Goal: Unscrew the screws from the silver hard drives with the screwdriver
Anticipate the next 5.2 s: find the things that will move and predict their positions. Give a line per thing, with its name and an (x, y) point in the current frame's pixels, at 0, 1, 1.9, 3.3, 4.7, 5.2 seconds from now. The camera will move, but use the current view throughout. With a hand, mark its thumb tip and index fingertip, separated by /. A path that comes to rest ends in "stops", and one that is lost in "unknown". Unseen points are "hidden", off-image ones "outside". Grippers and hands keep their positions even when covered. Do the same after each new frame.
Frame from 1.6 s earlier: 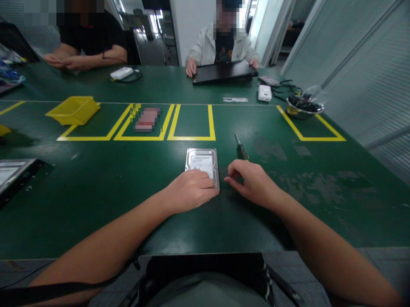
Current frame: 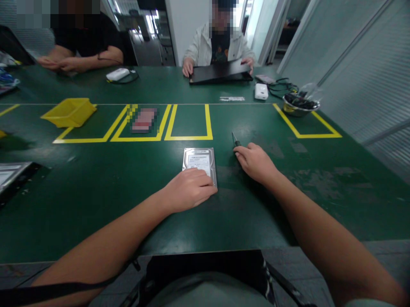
black and yellow screwdriver: (238, 148) (242, 157) (239, 159) (236, 167) (241, 145) (247, 143)
left hand: (214, 191)/(215, 191) (213, 192)/(214, 191) (213, 192)/(215, 191) (204, 176)/(204, 177) (215, 186)/(218, 185) (216, 184)/(216, 185)
right hand: (238, 152)/(234, 151) (248, 149)/(243, 146) (244, 154)/(239, 149) (235, 175)/(231, 153) (245, 148)/(236, 135) (254, 141)/(244, 130)

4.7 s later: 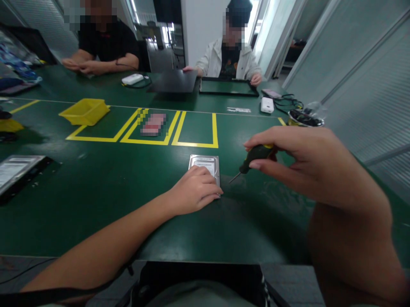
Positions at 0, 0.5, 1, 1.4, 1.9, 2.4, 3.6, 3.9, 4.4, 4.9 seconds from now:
black and yellow screwdriver: (250, 162) (255, 160) (255, 159) (255, 158) (255, 158) (257, 157) (236, 176) stops
right hand: (252, 164)/(244, 151) (261, 159)/(253, 147) (261, 159)/(252, 147) (260, 159)/(252, 146) (260, 159)/(252, 148) (261, 159)/(252, 147) (240, 180)/(231, 173) stops

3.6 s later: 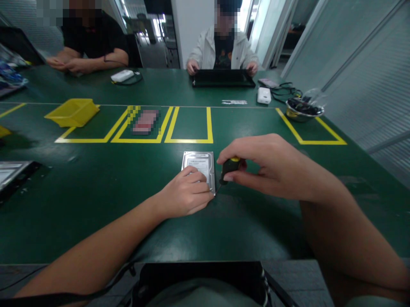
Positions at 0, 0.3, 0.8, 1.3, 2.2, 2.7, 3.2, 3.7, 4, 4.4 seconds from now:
black and yellow screwdriver: (226, 172) (225, 172) (224, 172) (225, 173) (223, 175) (222, 176) (221, 177) (216, 182) (220, 179) (220, 177)
left hand: (210, 198)/(212, 197) (210, 197)/(211, 196) (211, 197)/(212, 196) (210, 198)/(212, 196) (210, 198)/(213, 197) (208, 193)/(208, 192) (184, 157)/(182, 160) (180, 155)/(179, 155) stops
right hand: (231, 176)/(221, 169) (229, 177)/(220, 171) (228, 177)/(218, 170) (229, 177)/(218, 170) (229, 178)/(216, 175) (230, 178)/(212, 171) (228, 179)/(211, 180) (229, 181)/(215, 183) (237, 177)/(216, 175) (226, 177)/(218, 174)

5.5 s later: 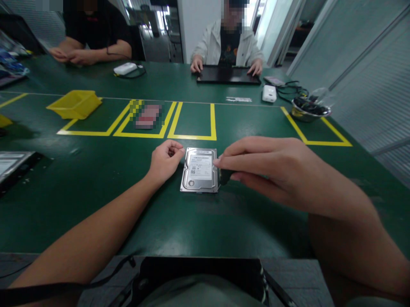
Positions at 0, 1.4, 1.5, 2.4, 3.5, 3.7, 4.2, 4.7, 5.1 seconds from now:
right hand: (238, 175)/(214, 170) (223, 166)/(243, 168) (222, 168)/(246, 168) (243, 171)/(222, 175) (236, 174)/(226, 174) (238, 173)/(220, 168) (249, 169)/(223, 176) (233, 173)/(218, 163) (221, 174)/(232, 166)

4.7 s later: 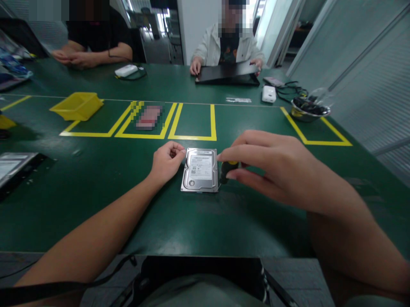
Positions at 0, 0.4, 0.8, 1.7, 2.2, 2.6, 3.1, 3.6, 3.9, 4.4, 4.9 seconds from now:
black and yellow screwdriver: (226, 172) (229, 169) (228, 165) (243, 148) (250, 141) (242, 145) (238, 143) (237, 136) stops
left hand: (185, 152)/(183, 152) (184, 152)/(183, 152) (185, 152)/(183, 152) (183, 153)/(182, 154) (183, 153)/(182, 154) (184, 153)/(183, 153) (185, 153)/(184, 154) (184, 153)/(184, 154) (184, 153)/(184, 154) (180, 154)/(182, 149) (183, 167)/(187, 144)
right hand: (232, 173)/(218, 163) (221, 174)/(232, 166) (216, 163)/(230, 163) unknown

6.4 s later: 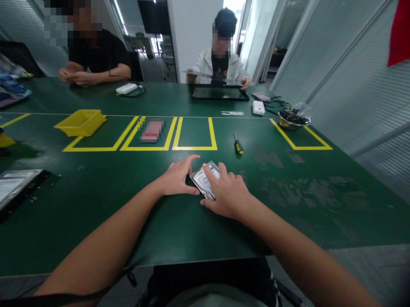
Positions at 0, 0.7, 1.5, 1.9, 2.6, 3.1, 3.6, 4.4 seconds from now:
silver hard drive: (210, 181) (233, 188) (311, 179) (336, 172) (339, 172) (341, 172) stops
left hand: (199, 192)/(200, 157) (200, 191)/(200, 156) (202, 191)/(199, 170) (202, 191)/(199, 170) (202, 190)/(198, 172) (220, 204)/(219, 201) (227, 207)/(226, 204) (226, 207)/(225, 204)
right hand: (203, 201)/(205, 165) (233, 206)/(234, 168) (304, 185)/(317, 161) (328, 170)/(347, 156) unknown

